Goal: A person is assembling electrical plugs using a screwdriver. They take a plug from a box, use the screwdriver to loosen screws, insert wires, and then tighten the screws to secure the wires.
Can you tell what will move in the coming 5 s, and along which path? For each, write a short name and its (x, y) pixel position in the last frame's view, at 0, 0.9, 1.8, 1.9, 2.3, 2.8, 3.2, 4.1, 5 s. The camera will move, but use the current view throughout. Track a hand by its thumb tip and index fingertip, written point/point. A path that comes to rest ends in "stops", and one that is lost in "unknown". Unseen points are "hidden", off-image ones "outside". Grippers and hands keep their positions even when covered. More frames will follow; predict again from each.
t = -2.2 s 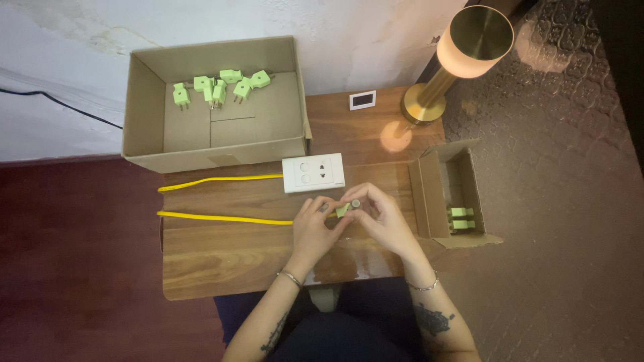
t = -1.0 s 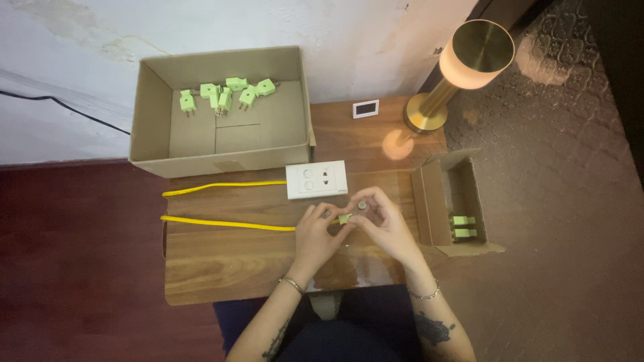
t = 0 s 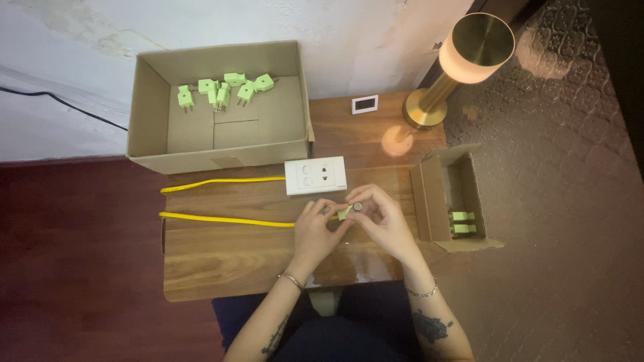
right hand: (346, 214)/(351, 202) (353, 208)/(342, 195) (354, 206)/(341, 196) (357, 205)/(343, 190) (349, 211)/(352, 200) (345, 214)/(350, 198) (357, 203)/(344, 192) (353, 209)/(346, 190) (348, 211)/(356, 197)

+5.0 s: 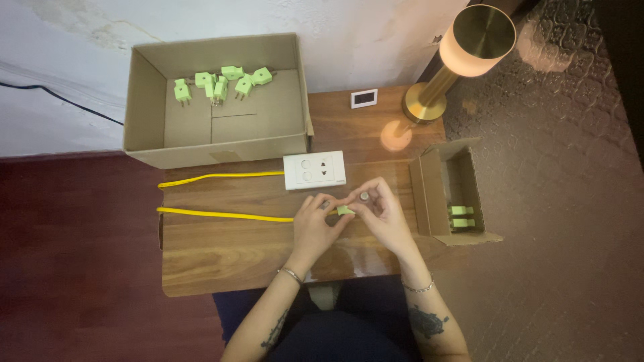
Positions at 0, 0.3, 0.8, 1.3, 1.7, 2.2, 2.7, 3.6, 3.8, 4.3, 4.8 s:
clear tester screwdriver: (361, 198) (358, 198) (358, 198) (358, 198) (360, 198) (366, 196) (385, 184) (381, 176) stops
right hand: (348, 205)/(356, 191) (352, 201)/(349, 193) (347, 208)/(348, 182) (354, 201)/(347, 194) (350, 205)/(352, 189) (353, 201)/(357, 193) (380, 187)/(388, 188) (369, 207)/(364, 201) (371, 205)/(366, 200) (374, 202)/(368, 199) (351, 224)/(353, 209)

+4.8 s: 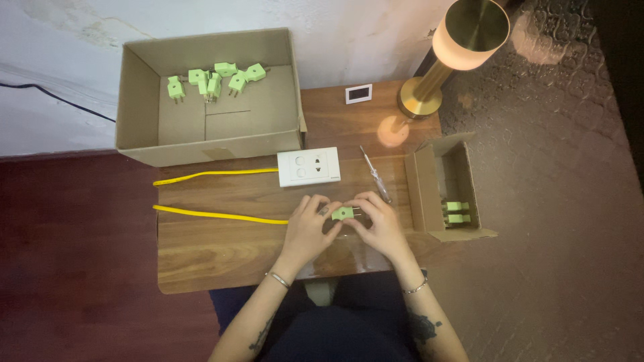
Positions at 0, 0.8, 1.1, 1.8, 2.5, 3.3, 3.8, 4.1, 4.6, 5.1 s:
green plug cover: (343, 213) (342, 213) (342, 214) (352, 194) (350, 198) (350, 193) stops
left hand: (339, 224)/(339, 208) (325, 222)/(326, 217) stops
right hand: (344, 221)/(346, 206) (345, 222)/(346, 205) (345, 223)/(346, 206) (360, 201)/(359, 190) (358, 201)/(350, 195) (360, 201)/(353, 196) (362, 200)/(355, 195) (365, 209)/(360, 208) (360, 212)/(359, 212) (368, 206)/(366, 207)

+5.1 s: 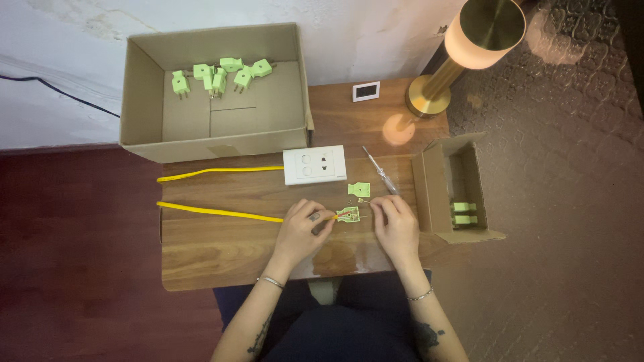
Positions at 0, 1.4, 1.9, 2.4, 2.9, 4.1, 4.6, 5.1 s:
left hand: (331, 221)/(332, 217) (331, 222)/(332, 218) (331, 220)/(333, 218) (329, 223)/(330, 218) (320, 200)/(320, 199) (337, 218)/(334, 210) (348, 225)/(347, 209) (347, 224)/(347, 209)
right hand: (374, 205)/(373, 206) (369, 215)/(366, 213) (362, 216)/(362, 207) (357, 221)/(357, 208) (356, 221)/(357, 207) (356, 221)/(357, 208) (367, 212)/(370, 209) (368, 210)/(369, 208)

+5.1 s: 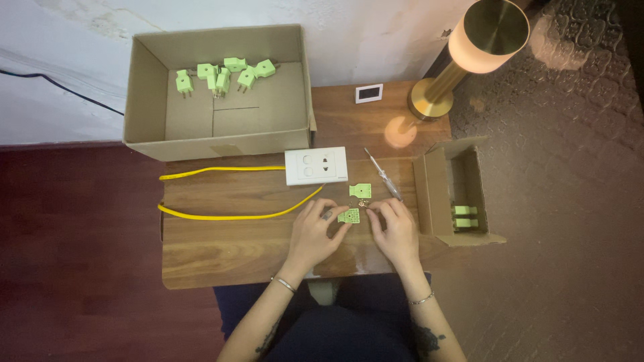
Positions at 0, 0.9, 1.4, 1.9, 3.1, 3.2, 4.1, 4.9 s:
metal plug pin: (365, 206) (361, 217) stops
right hand: (369, 212)/(370, 210) (363, 220)/(363, 219) (370, 211)/(370, 209) (372, 209)/(371, 207) (373, 206)/(369, 198) (370, 203)/(367, 194) (373, 194)/(368, 185) (365, 210)/(368, 193)

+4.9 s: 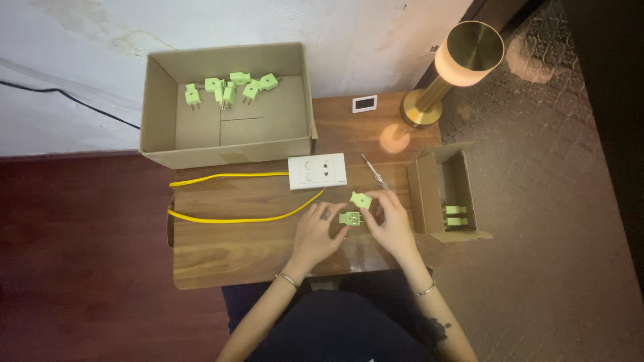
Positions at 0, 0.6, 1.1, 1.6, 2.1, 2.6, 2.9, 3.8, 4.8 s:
green plug cover: (361, 200) (352, 217) (351, 218) (350, 219) (352, 222) (349, 221) (351, 220) (349, 221) (354, 218)
left hand: (347, 230)/(346, 208) (344, 229)/(346, 210) (345, 228)/(347, 213) (348, 226)/(345, 215) (350, 225)/(349, 216) (348, 228)/(350, 211) (345, 221)/(344, 212) (336, 217)/(335, 215) (349, 224)/(348, 221)
right hand: (363, 211)/(365, 196) (355, 229)/(354, 211) (354, 229)/(353, 213) (355, 229)/(353, 215) (357, 225)/(357, 218) stops

